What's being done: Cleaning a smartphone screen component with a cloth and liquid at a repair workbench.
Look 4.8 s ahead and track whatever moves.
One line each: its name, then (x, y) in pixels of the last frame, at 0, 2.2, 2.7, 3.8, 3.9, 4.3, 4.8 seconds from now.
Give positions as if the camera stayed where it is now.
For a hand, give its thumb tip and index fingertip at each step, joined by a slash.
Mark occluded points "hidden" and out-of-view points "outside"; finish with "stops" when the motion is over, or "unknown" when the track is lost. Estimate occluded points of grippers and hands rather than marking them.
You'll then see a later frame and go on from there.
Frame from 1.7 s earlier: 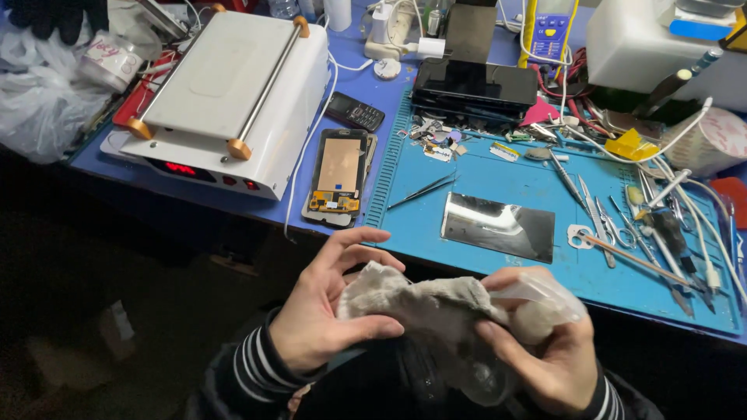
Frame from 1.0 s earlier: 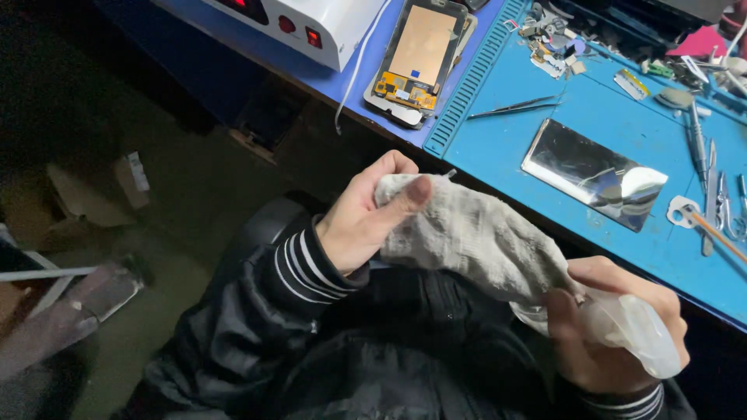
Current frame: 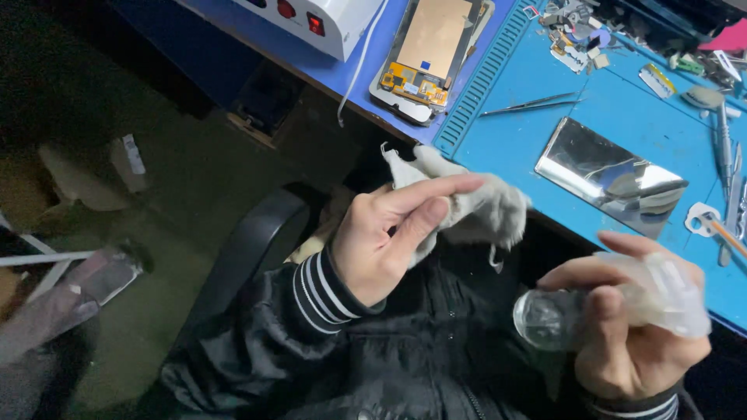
off-white cleaning cloth: (465, 210) (647, 223) (684, 222) (681, 340) (667, 352) (704, 365) (632, 280)
left hand: (446, 205)/(476, 190) (604, 267)/(658, 232) (704, 259)/outside (623, 335)/(653, 317) (607, 343)/(637, 326) (591, 331)/(596, 314) (562, 242)/(570, 219)
right hand: (602, 287)/(611, 263) outside (721, 308)/(641, 214) outside/(664, 307) (725, 346)/(644, 323) (712, 356)/(722, 325) (644, 306)/(635, 284)

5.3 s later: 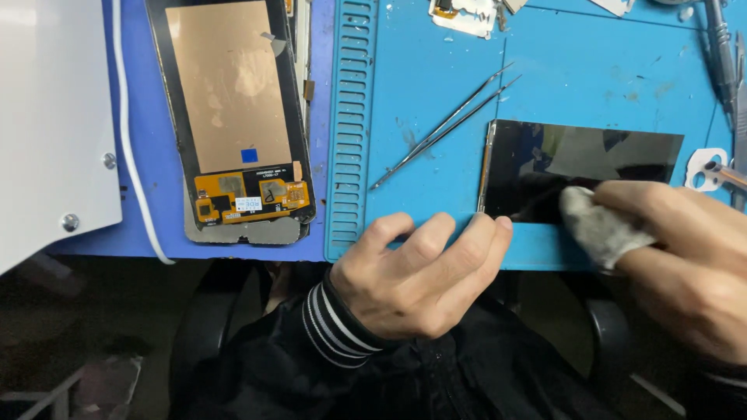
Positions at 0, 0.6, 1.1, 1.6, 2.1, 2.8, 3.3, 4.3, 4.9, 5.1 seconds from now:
off-white cleaning cloth: (601, 230) (582, 241) (617, 247) (619, 244) (609, 241) (610, 239) (606, 241) (609, 253) (605, 260) (623, 257)
right hand: (603, 259)/(579, 226) (586, 272)/(544, 227) (574, 259)/(567, 226) (582, 253)/(576, 226) (578, 258)/(582, 213) (591, 268)/(576, 229) (583, 257)/(585, 210) (579, 270)/(581, 260) (582, 265)/(593, 263) (582, 264)/(595, 242)

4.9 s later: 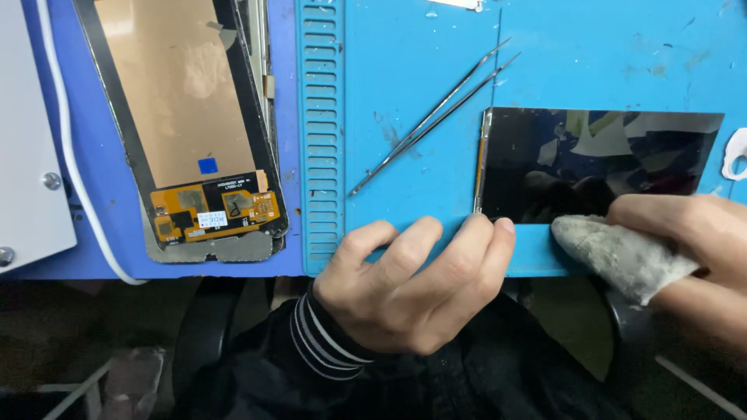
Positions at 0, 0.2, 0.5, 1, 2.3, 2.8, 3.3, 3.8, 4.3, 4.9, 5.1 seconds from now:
off-white cleaning cloth: (624, 257) (646, 255) (633, 256) (648, 250) (558, 235) (560, 244) (574, 237) (582, 232) (587, 235) (604, 244) (580, 239)
left hand: (497, 226)/(508, 220) (491, 224)/(508, 221) (496, 227)/(512, 221) (496, 228)/(510, 226) (487, 246)/(492, 243) (482, 247)/(480, 256) stops
right hand: (599, 262)/(611, 259) (599, 261)/(613, 237) (593, 255)/(614, 274) (613, 261)/(623, 232) (595, 275)/(542, 230) (578, 289)/(534, 239) (579, 272)/(555, 221) (576, 253)/(584, 207) (580, 255)/(591, 198) (585, 267)/(596, 210) (575, 273)/(582, 218)

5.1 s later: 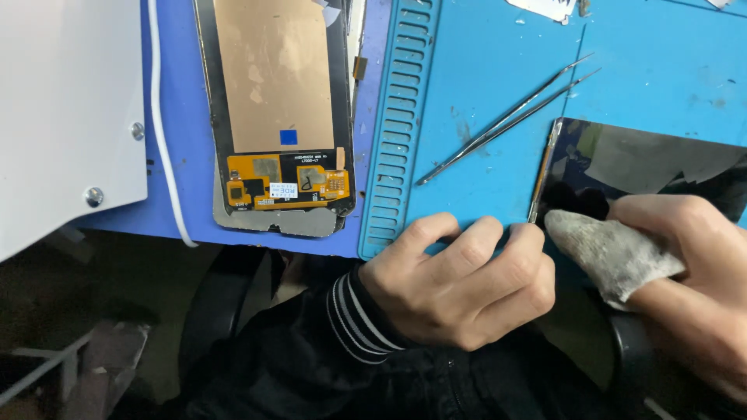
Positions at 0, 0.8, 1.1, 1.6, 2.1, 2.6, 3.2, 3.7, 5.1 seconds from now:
off-white cleaning cloth: (610, 253) (618, 262) (616, 258) (613, 250) (609, 245) (617, 241) (623, 260) (620, 266) (627, 214)
left hand: (535, 246)/(532, 257) (535, 249)/(532, 258) (532, 246)/(526, 257) (532, 246)/(529, 255) (534, 243)/(529, 254) (535, 242)/(529, 256) (535, 246)/(528, 257) (533, 247)/(531, 256) (551, 243)/(565, 226)
right hand: (602, 285)/(614, 233) (600, 304)/(601, 253) (598, 287)/(613, 242) (611, 294)/(599, 255) (609, 292)/(599, 240) (608, 286)/(596, 247) (615, 280)/(627, 219) (612, 286)/(618, 229) (626, 248)/(609, 212)

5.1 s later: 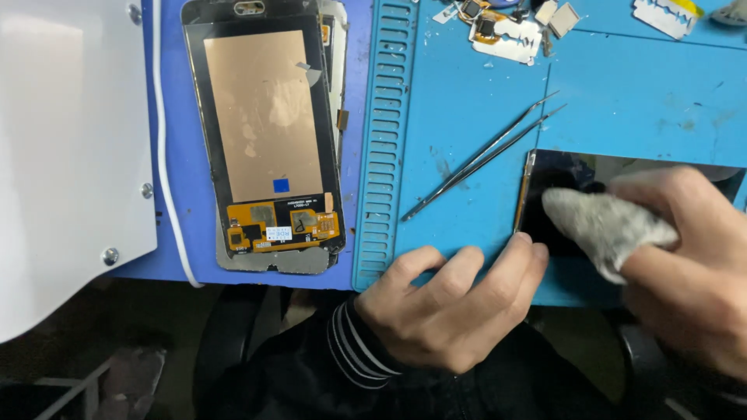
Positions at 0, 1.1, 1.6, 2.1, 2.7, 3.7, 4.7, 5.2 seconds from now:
off-white cleaning cloth: (607, 230) (547, 161) (564, 147) (559, 165) (570, 169) (558, 166) (622, 202) (620, 206)
right hand: (610, 262)/(589, 228) (583, 186)/(572, 188) (598, 174)/(578, 177) (588, 190)/(567, 182) (605, 200)/(585, 195) (594, 204)/(579, 195) (659, 255)/(628, 222) (661, 258)/(606, 216)

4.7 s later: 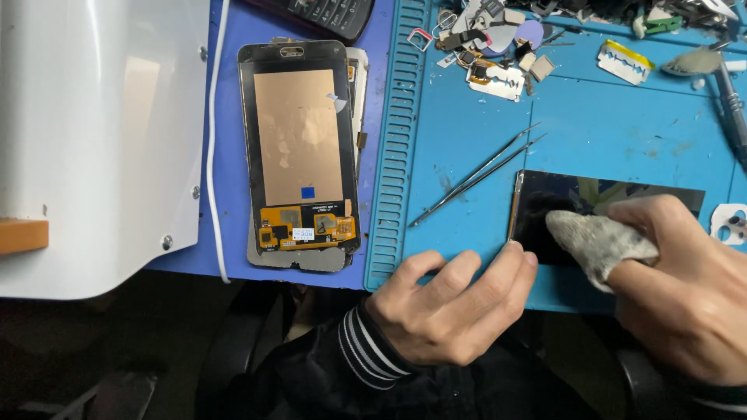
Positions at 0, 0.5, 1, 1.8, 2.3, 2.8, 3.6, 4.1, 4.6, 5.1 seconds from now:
off-white cleaning cloth: (598, 244) (595, 247) (593, 246) (594, 249) (601, 219) (606, 219) (612, 223) (601, 218) (598, 215) (613, 215)
left hand: (516, 266)/(529, 255) (515, 265)/(523, 255) (516, 265)/(523, 255) (512, 268)/(523, 254) (509, 268)/(519, 256) stops
right hand: (630, 290)/(602, 261) (631, 292)/(583, 255) (614, 285)/(583, 252) (620, 282)/(588, 257) (634, 287)/(580, 227) (637, 284)/(575, 215) (644, 292)/(610, 261) (622, 265)/(608, 265) (634, 271)/(600, 258) (605, 241)/(575, 206)

